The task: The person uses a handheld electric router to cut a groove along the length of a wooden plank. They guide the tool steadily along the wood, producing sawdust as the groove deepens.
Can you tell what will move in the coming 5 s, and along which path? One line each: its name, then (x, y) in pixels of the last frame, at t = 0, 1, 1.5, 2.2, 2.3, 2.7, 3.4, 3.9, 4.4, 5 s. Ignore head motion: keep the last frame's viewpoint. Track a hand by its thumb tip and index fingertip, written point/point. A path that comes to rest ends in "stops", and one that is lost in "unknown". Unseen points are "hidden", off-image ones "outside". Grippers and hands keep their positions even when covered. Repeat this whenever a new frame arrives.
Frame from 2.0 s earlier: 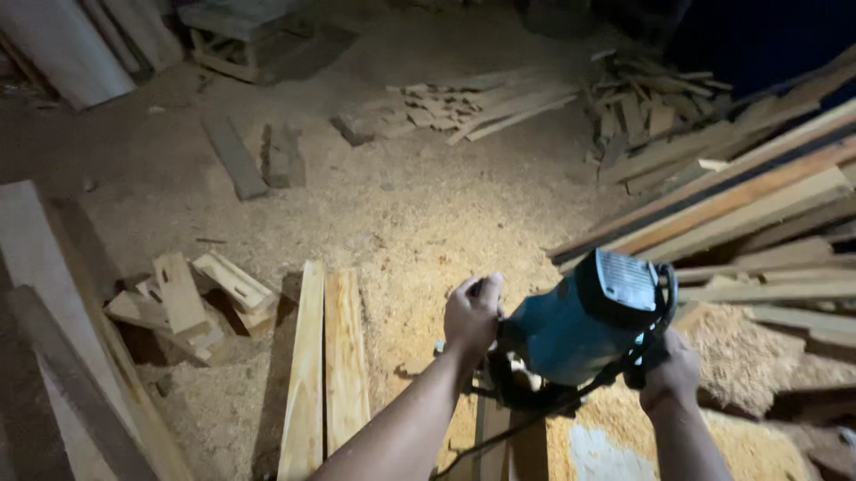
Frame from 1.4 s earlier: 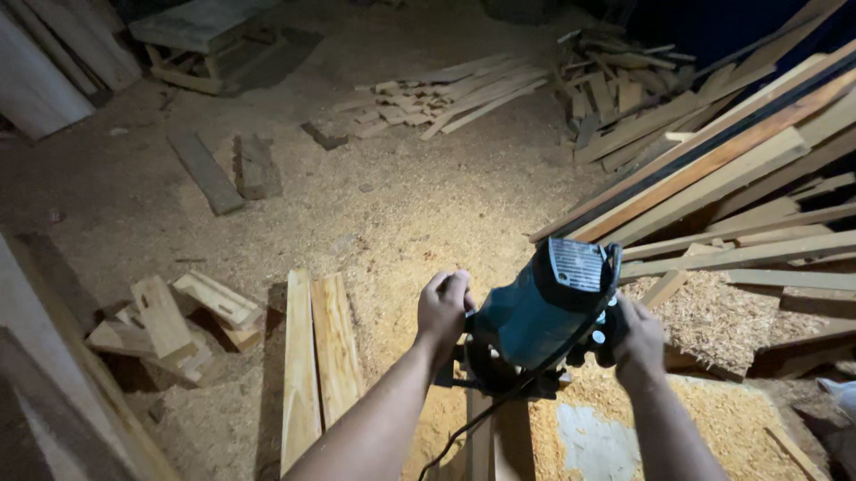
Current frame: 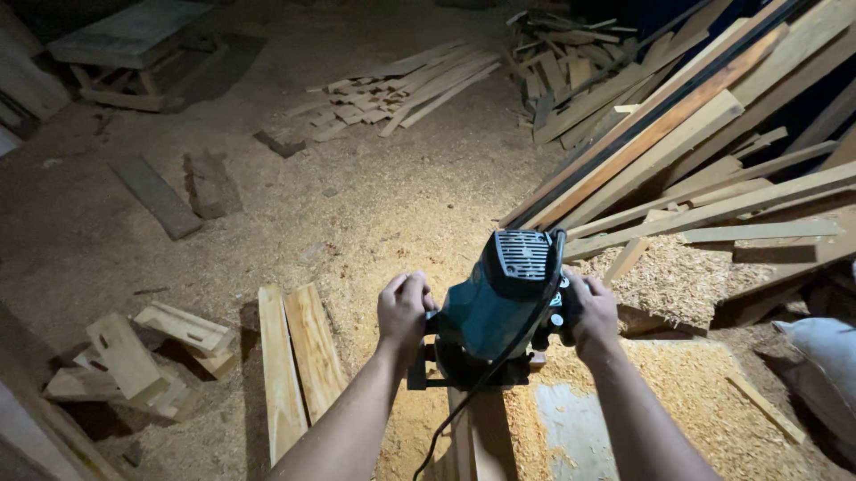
teal electric router: (495, 307) (498, 313) (496, 313) (499, 325) (500, 321) (501, 323) (500, 323) (499, 316) (504, 313) (496, 322)
left hand: (421, 273)/(427, 290) (421, 272)/(428, 290) (421, 277)/(428, 295) (421, 285)/(427, 302) (419, 282)/(427, 299) (418, 287)/(425, 305) (419, 285)/(428, 305) (417, 281)/(424, 299) (414, 283)/(422, 300) (416, 289)/(424, 310)
right hand: (570, 271)/(563, 279) (578, 271)/(570, 281) (575, 275)/(568, 287) (576, 284)/(567, 298) (580, 287)/(572, 296) (587, 288)/(576, 293) (582, 283)/(572, 293) (585, 281)/(576, 287) (589, 276)/(580, 288) (576, 281)/(565, 291)

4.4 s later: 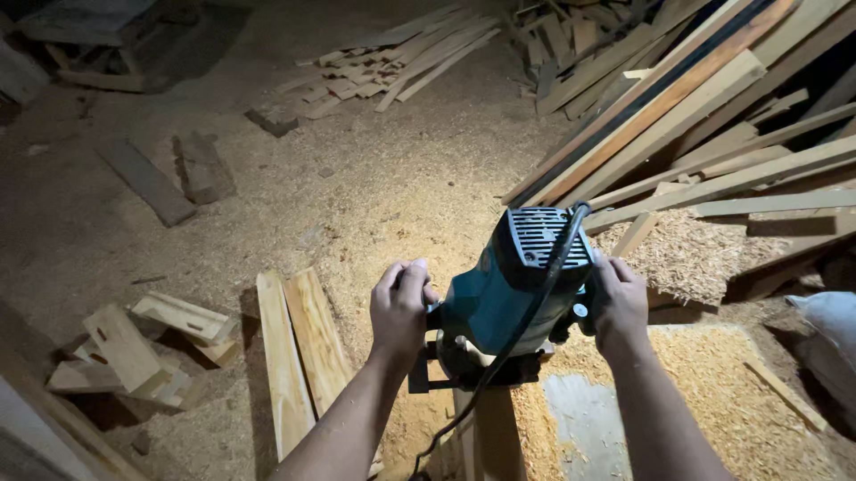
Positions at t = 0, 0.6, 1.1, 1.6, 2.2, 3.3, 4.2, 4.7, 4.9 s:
teal electric router: (510, 298) (502, 308) (499, 306) (496, 307) (499, 305) (509, 307) (515, 314) (534, 283) (535, 280)
left hand: (417, 269)/(426, 287) (420, 276)/(428, 296) (415, 273)/(426, 292) (414, 276)/(424, 297) (415, 272)/(425, 294) (416, 283)/(427, 300) (421, 289)/(431, 301) (437, 269)/(441, 286) (437, 264)/(440, 284)
right hand: (597, 258)/(587, 271) (583, 264)/(572, 275) (585, 262)/(571, 268) (581, 265)/(569, 271) (585, 268)/(574, 274) (602, 273)/(589, 281) (608, 278)/(599, 292) (616, 259)/(601, 261) (622, 258)/(606, 264)

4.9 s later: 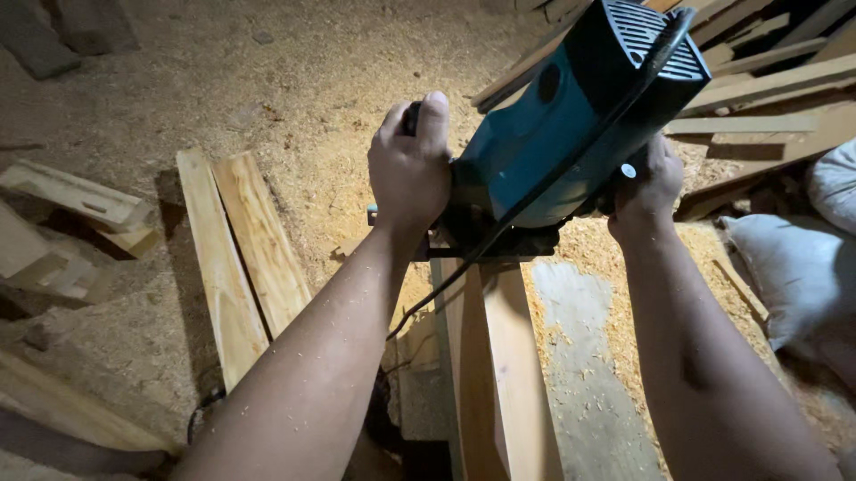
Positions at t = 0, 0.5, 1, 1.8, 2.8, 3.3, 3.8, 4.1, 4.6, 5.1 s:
teal electric router: (551, 140) (561, 131) (538, 170) (517, 175) (513, 167) (509, 169) (504, 166) (510, 157) stops
left hand: (438, 95)/(435, 134) (434, 100)/(439, 128) (427, 122)/(434, 153) (412, 127)/(422, 157) (415, 113)/(425, 140) (414, 113)/(424, 143) (409, 111)/(420, 141) (412, 98)/(421, 132) stops
right hand: (653, 124)/(628, 133) (653, 108)/(622, 124) (640, 125)/(618, 138) (614, 144)/(595, 152) (610, 132)/(592, 139) (605, 132)/(584, 139) (601, 135)/(580, 147) (612, 124)/(591, 128) (605, 124)/(587, 129) (605, 122)/(582, 130)

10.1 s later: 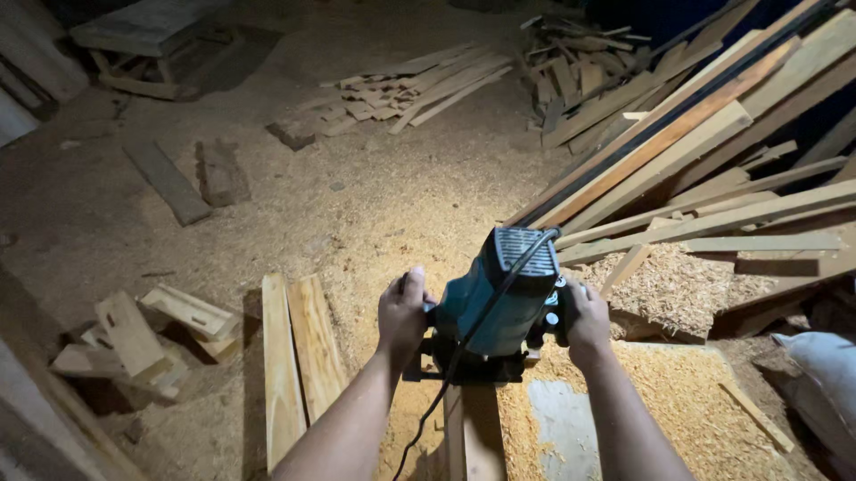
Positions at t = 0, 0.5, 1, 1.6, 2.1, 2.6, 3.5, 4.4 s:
teal electric router: (491, 303) (493, 309) (492, 310) (491, 315) (489, 316) (485, 317) (487, 324) (489, 327)
left hand: (416, 272)/(426, 294) (420, 274)/(427, 298) (417, 276)/(425, 297) (414, 282)/(423, 304) (414, 281)/(423, 302) (411, 285)/(419, 309) (412, 292)/(419, 314) (412, 293)/(419, 316)
right hand: (571, 280)/(560, 287) (569, 278)/(558, 290) (566, 284)/(553, 294) (572, 291)/(561, 296) (565, 287)/(553, 297) (564, 291)/(553, 300) (566, 300)/(558, 312) (576, 301)/(565, 308)

